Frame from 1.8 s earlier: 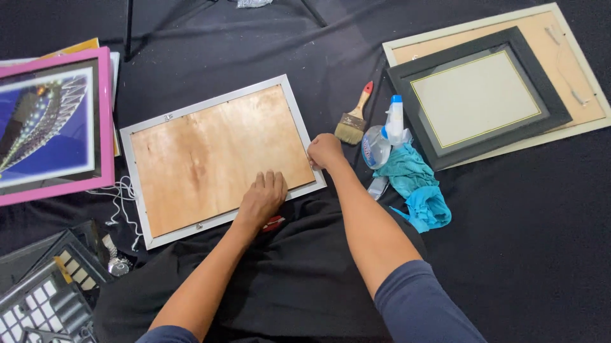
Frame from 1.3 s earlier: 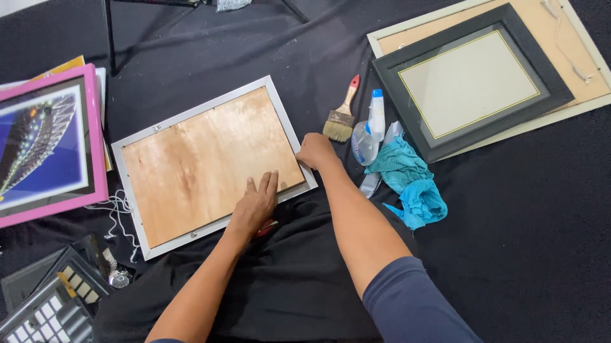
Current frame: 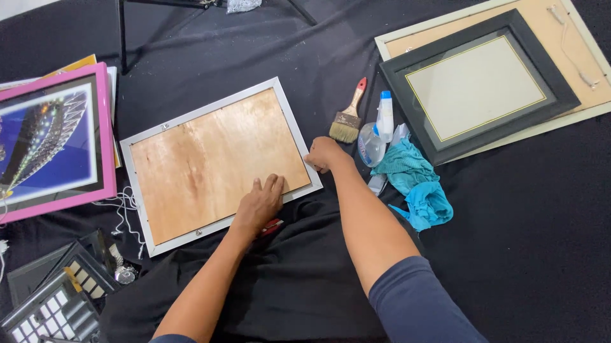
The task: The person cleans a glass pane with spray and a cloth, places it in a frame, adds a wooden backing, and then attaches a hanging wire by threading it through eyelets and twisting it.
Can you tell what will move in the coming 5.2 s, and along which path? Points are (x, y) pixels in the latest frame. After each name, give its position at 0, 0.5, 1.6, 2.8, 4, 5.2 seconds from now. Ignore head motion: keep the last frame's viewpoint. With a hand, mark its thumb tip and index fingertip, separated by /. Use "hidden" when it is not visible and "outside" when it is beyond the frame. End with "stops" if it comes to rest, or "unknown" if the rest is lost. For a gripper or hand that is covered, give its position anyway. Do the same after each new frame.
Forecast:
silver picture frame with wooden backing: (221, 166) (223, 165) (230, 163) (242, 160) (257, 155) (257, 155)
red utility knife: (270, 227) (270, 227) (270, 227) (270, 227) hidden (280, 242)
left hand: (277, 194)/(280, 175) (268, 204)/(262, 176) (231, 202)/(202, 178) (167, 199)/(146, 208) (278, 252)/(259, 223) (264, 263)/(264, 254)
right hand: (306, 159)/(312, 165) (304, 172)/(317, 144) (277, 164)/(290, 145) (303, 138)/(320, 130) (289, 251)/(282, 232) (283, 266)/(280, 252)

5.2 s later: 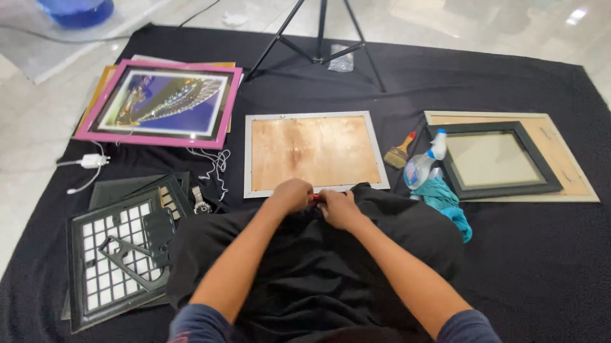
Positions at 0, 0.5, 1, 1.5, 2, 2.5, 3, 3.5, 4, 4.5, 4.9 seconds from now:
red utility knife: (318, 198) (334, 157) (333, 171) (335, 168) (334, 170) (333, 172) (339, 177) (332, 161) (334, 159) (334, 159) (341, 167)
left hand: (310, 198)/(309, 197) (354, 213)/(338, 225) (317, 186)/(311, 175) (307, 189)/(309, 170) (309, 189)/(309, 171) (308, 191)/(309, 172) (309, 192)/(310, 173) (313, 190)/(304, 166) (312, 195)/(304, 168) (312, 195)/(305, 167) (321, 191)/(320, 173)
right hand: (322, 206)/(320, 200) (328, 161)/(334, 162) (330, 170)/(337, 174) (335, 168)/(339, 172) (331, 172)/(336, 173) (330, 174)/(336, 176) (332, 176)/(338, 180) (328, 168)/(334, 162) (331, 162)/(335, 157) (333, 165)/(336, 159) (335, 170)/(337, 172)

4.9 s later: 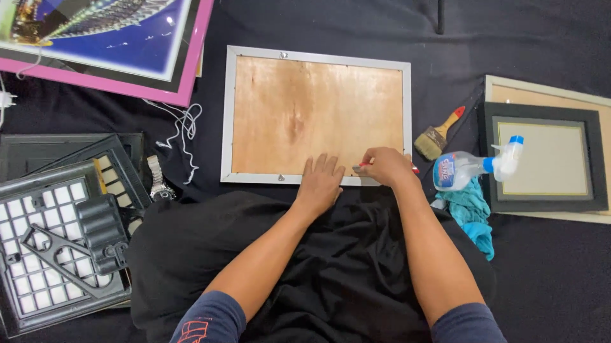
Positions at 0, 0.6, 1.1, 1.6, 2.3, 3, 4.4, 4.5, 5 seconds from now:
red utility knife: (372, 165) (371, 166) (368, 167) (367, 167) (367, 164) (362, 157) (349, 153) stops
left hand: (339, 190)/(342, 166) (350, 191)/(347, 170) (348, 189)/(346, 171) (346, 187)/(341, 172) (346, 178)/(339, 169) (345, 170)/(338, 171) (303, 75)/(285, 58) (304, 74)/(284, 55) (306, 74)/(286, 64)
right hand: (364, 168)/(364, 166) (363, 173)/(353, 169) (367, 172)/(350, 169) (365, 173)/(352, 171) (361, 166)/(359, 161) (358, 158)/(360, 154) (336, 147)/(347, 135) stops

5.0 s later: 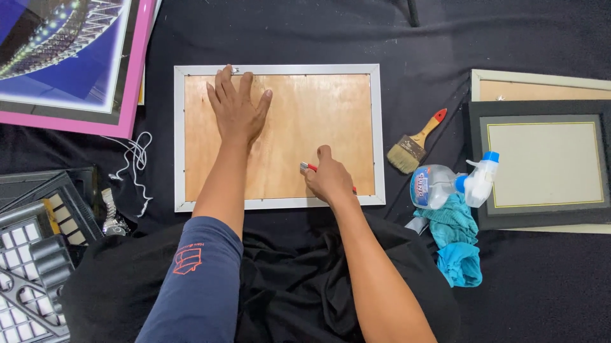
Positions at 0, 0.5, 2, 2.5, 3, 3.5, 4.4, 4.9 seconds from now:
red utility knife: (322, 174) (323, 168) hidden (420, 180) stops
white hanging string: (136, 158) (136, 158) (133, 166) (136, 157) (137, 194) (237, 171) (295, 185) (320, 190)
left hand: (270, 91)/(251, 79) (267, 92)/(251, 80) (176, 178)/(183, 175) (195, 172)/(184, 167) (258, 214)/(264, 206) (145, 135)/(166, 143) (202, 165)/(208, 161) (285, 222)/(288, 218)
right hand: (309, 169)/(320, 154) (311, 166)/(323, 154) (357, 206)/(367, 187) (338, 197)/(346, 179) (289, 242)/(281, 189) (344, 186)/(337, 189) (382, 169)/(453, 128) (299, 220)/(299, 215)

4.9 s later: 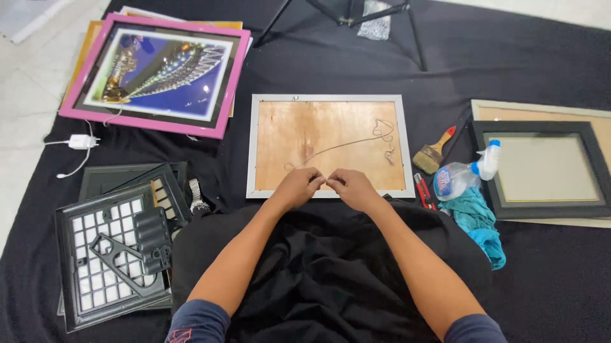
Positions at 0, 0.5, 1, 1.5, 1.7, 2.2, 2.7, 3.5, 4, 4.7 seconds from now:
white hanging string: (348, 144) (370, 160) (345, 158) (324, 173) (308, 168) (302, 164) (349, 137) (338, 137) stops
left hand: (321, 178)/(321, 181) (297, 203)/(285, 182) (271, 190)/(266, 177) (286, 188)/(285, 186) (288, 187)/(290, 188) (284, 186)/(289, 192) (282, 193)/(277, 187) (271, 186)/(273, 185) (273, 188)/(279, 184) (263, 175)/(263, 181)
right hand: (330, 180)/(329, 182) (409, 147)/(404, 143) (376, 171)/(373, 167) (302, 149)/(298, 145) (270, 141)/(278, 143) (295, 146)/(300, 146) (317, 155)/(319, 160) (292, 186)/(296, 189) (290, 183)/(293, 187) (286, 179)/(292, 182)

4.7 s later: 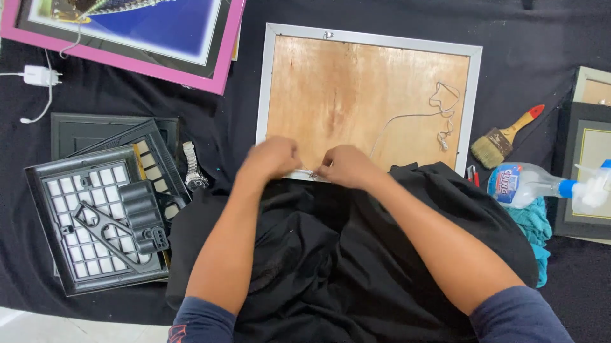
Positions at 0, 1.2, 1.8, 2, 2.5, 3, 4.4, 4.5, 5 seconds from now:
white hanging string: (399, 117) (432, 142) (379, 145) (376, 145) (373, 144) (364, 161) (340, 157) stops
left hand: (291, 159)/(290, 162) (343, 171)/(345, 169) (341, 163)/(343, 163) (338, 160)/(341, 160) (337, 162)/(341, 160) (338, 166)/(345, 166) (333, 163)/(336, 163) stops
right hand: (321, 169)/(327, 169) (360, 145)/(355, 149) (411, 118)/(405, 126) (409, 123)/(401, 128) (405, 125)/(398, 129) (388, 120)/(375, 128) (345, 159)/(344, 154) (346, 159)/(342, 155) (342, 165)/(340, 158)

